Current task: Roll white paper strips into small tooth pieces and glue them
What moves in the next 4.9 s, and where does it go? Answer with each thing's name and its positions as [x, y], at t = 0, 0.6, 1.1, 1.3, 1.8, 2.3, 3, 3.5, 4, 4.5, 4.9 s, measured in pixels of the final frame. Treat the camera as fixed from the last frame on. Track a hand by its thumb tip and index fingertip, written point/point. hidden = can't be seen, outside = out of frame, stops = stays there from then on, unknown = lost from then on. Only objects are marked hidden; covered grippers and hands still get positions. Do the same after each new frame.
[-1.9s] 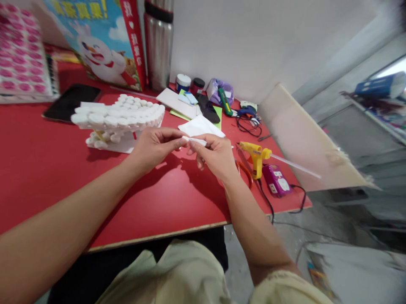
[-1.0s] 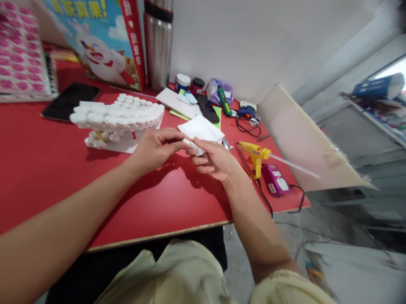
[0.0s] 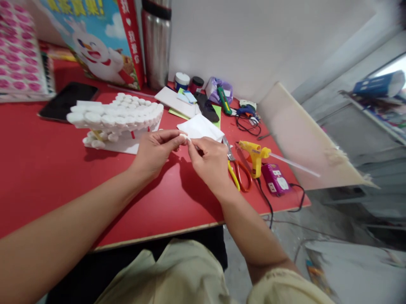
rolled white paper strip: [185, 137] [187, 136] [187, 140] [186, 140] [187, 139] [186, 136] [187, 143] [188, 149] [187, 149] [186, 145] [189, 144]
left hand: [188, 137]/[187, 137] [190, 137]/[192, 136] [190, 143]/[190, 138] [191, 144]/[191, 139] [194, 142]/[189, 139] [186, 135]/[186, 135] [184, 147]/[187, 145] [188, 149]/[186, 150] [190, 149]/[187, 150] [193, 146]/[188, 146] [193, 146]/[189, 146]
right hand: [189, 142]/[187, 152] [191, 140]/[186, 149] [191, 143]/[183, 149] [189, 142]/[184, 148] [191, 143]/[186, 148] [182, 146]/[186, 142] [188, 149]/[187, 135] [190, 152]/[188, 150] [199, 150]/[195, 151] [183, 140]/[192, 146] [188, 146]/[193, 148]

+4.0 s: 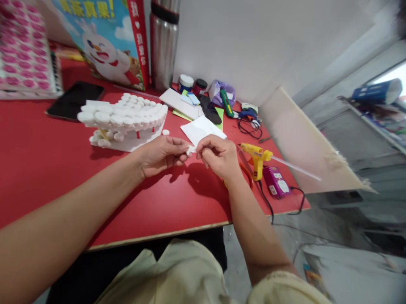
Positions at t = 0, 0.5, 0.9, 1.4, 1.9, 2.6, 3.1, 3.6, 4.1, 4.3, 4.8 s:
rolled white paper strip: [191, 150] [190, 146] stops
left hand: [195, 150]/[191, 151] [198, 148]/[192, 148] [197, 147]/[193, 148] [199, 143]/[194, 142] [199, 142]/[193, 140] [196, 149]/[195, 143] [198, 149]/[191, 146] [198, 148]/[197, 143] [194, 146]/[189, 147] [191, 144]/[189, 145] [193, 148]/[194, 143]
right hand: [203, 152]/[199, 153] [189, 142]/[196, 147] [192, 147]/[197, 149] [191, 144]/[196, 146] [192, 145]/[195, 148] [195, 147]/[194, 149] [193, 146]/[193, 147] [193, 142]/[196, 145] [236, 158]/[235, 171] [251, 167]/[249, 173] [254, 163]/[257, 165]

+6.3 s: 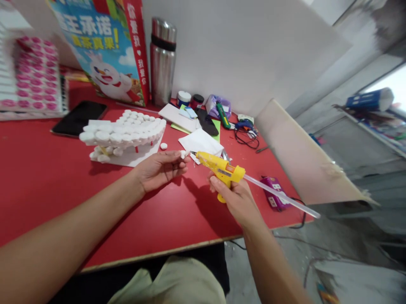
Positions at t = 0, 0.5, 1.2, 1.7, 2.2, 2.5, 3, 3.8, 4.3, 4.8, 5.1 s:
left hand: [179, 157]/[183, 155] [180, 156]/[184, 155] [182, 156]/[184, 156] [182, 157]/[185, 157] [182, 157]/[184, 157] [183, 157]/[184, 156] [182, 157]/[183, 155] [192, 157]/[191, 156] stops
right hand: [211, 176]/[212, 186] [211, 177]/[213, 189] [207, 179]/[211, 191] [208, 179]/[213, 191] [210, 177]/[212, 189] [209, 179]/[214, 192] [211, 179]/[213, 190] [210, 181]/[213, 191] [211, 182]/[221, 196] [212, 183]/[213, 193] [211, 182]/[207, 183]

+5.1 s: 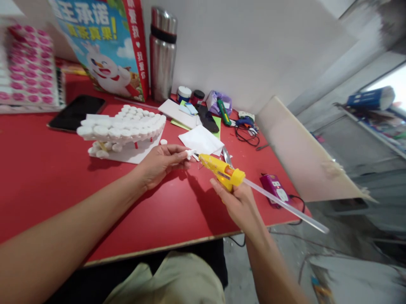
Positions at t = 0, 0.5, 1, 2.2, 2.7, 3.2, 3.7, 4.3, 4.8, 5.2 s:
yellow hot glue gun: [223, 172] [259, 160] [257, 165] stops
right hand: [211, 178]/[207, 180] [251, 162]/[250, 171] [247, 166]/[250, 171] [195, 155]/[195, 155] [195, 157]/[193, 156] [196, 159]/[193, 157] [198, 161]/[193, 159] [197, 162]/[191, 159] [196, 164]/[189, 159] [198, 162]/[193, 154]

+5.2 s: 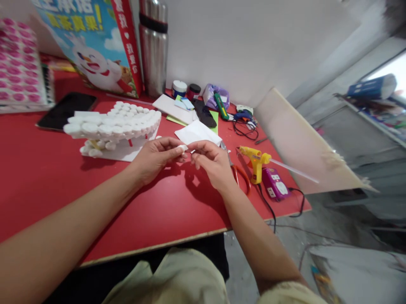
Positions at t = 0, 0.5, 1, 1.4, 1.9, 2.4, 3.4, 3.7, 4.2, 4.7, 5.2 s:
right hand: [194, 157]/[189, 150] [190, 157]/[185, 148] [191, 159]/[182, 150] [190, 159]/[180, 147] [191, 156]/[187, 148] [192, 157]/[187, 151] [206, 139]/[205, 155] [203, 145]/[206, 152] [192, 154]/[181, 144] [194, 156]/[181, 150] [190, 156]/[182, 151]

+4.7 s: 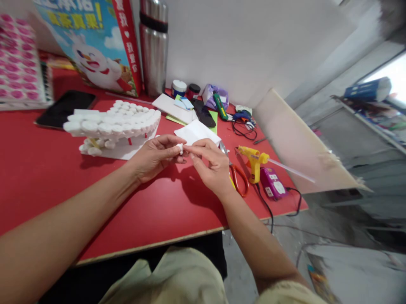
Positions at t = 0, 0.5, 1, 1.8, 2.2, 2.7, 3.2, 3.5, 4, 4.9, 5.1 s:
rolled white paper strip: [180, 149] [180, 148] [180, 150] [182, 153] stops
left hand: [186, 149]/[184, 143] [188, 151]/[182, 147] [188, 155]/[181, 151] [189, 157]/[182, 155] [191, 159]/[184, 157] [193, 160]/[185, 159] [192, 161]/[185, 159] [192, 161]/[185, 159] [192, 160]/[184, 158] [190, 155]/[184, 153] [190, 154]/[185, 154]
right hand: [193, 155]/[180, 149] [190, 155]/[181, 150] [191, 154]/[183, 152] [195, 146]/[199, 149] [195, 143]/[197, 151] [194, 146]/[195, 143] [196, 144]/[199, 152] [201, 142]/[198, 141] [208, 147]/[213, 158] [189, 147]/[185, 149] [188, 153]/[186, 149]

